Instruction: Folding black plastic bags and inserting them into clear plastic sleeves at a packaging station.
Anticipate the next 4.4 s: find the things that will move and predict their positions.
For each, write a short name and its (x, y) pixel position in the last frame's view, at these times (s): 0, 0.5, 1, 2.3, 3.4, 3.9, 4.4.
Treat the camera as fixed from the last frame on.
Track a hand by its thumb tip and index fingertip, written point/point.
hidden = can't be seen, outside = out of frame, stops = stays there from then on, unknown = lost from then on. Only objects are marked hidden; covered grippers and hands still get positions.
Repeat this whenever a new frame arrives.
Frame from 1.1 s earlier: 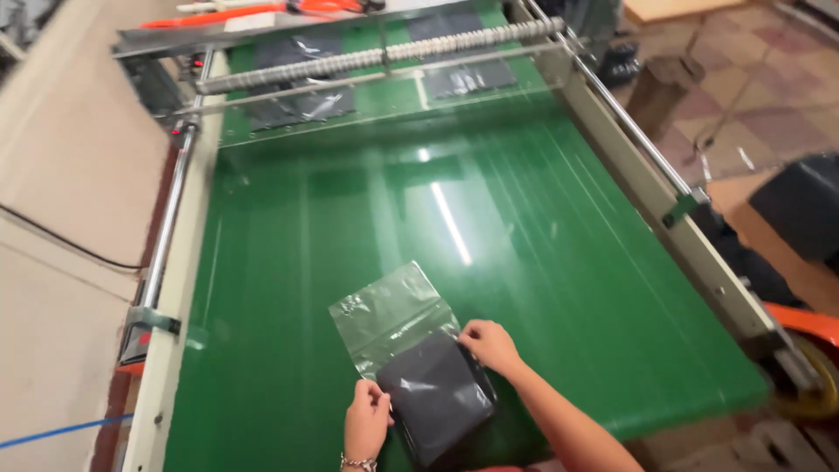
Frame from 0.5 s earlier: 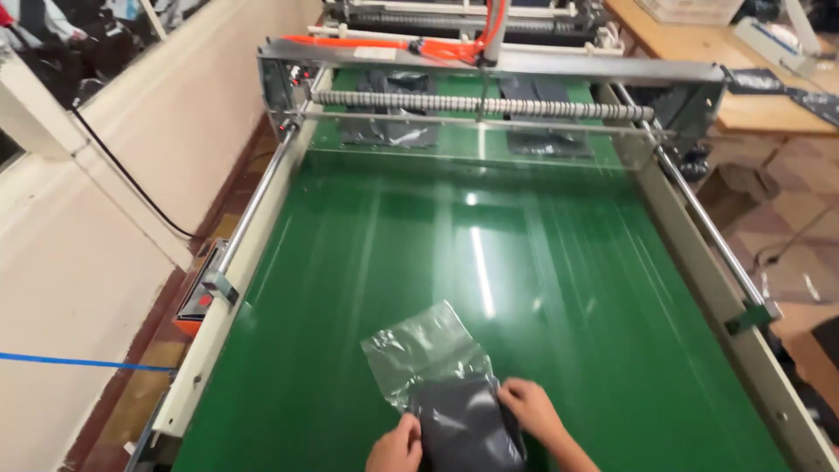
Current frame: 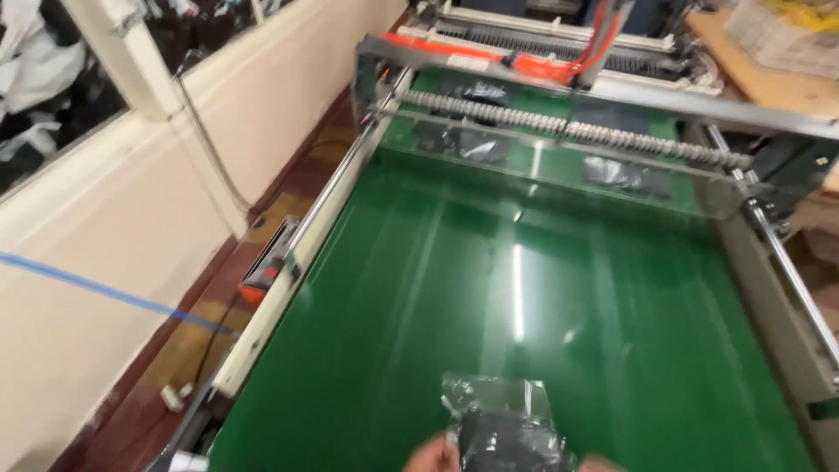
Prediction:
clear sleeve with folded black bags: (505, 439) (466, 339) (474, 368) (482, 360) (497, 389) hidden hidden
left hand: (459, 418)/(454, 413) (356, 330)/(354, 329) (294, 277)/(273, 263) (146, 385)/(139, 375) outside unknown
right hand: (587, 449)/outside (543, 372)/(542, 383) (544, 407)/(537, 415) (540, 403)/(544, 408) unknown

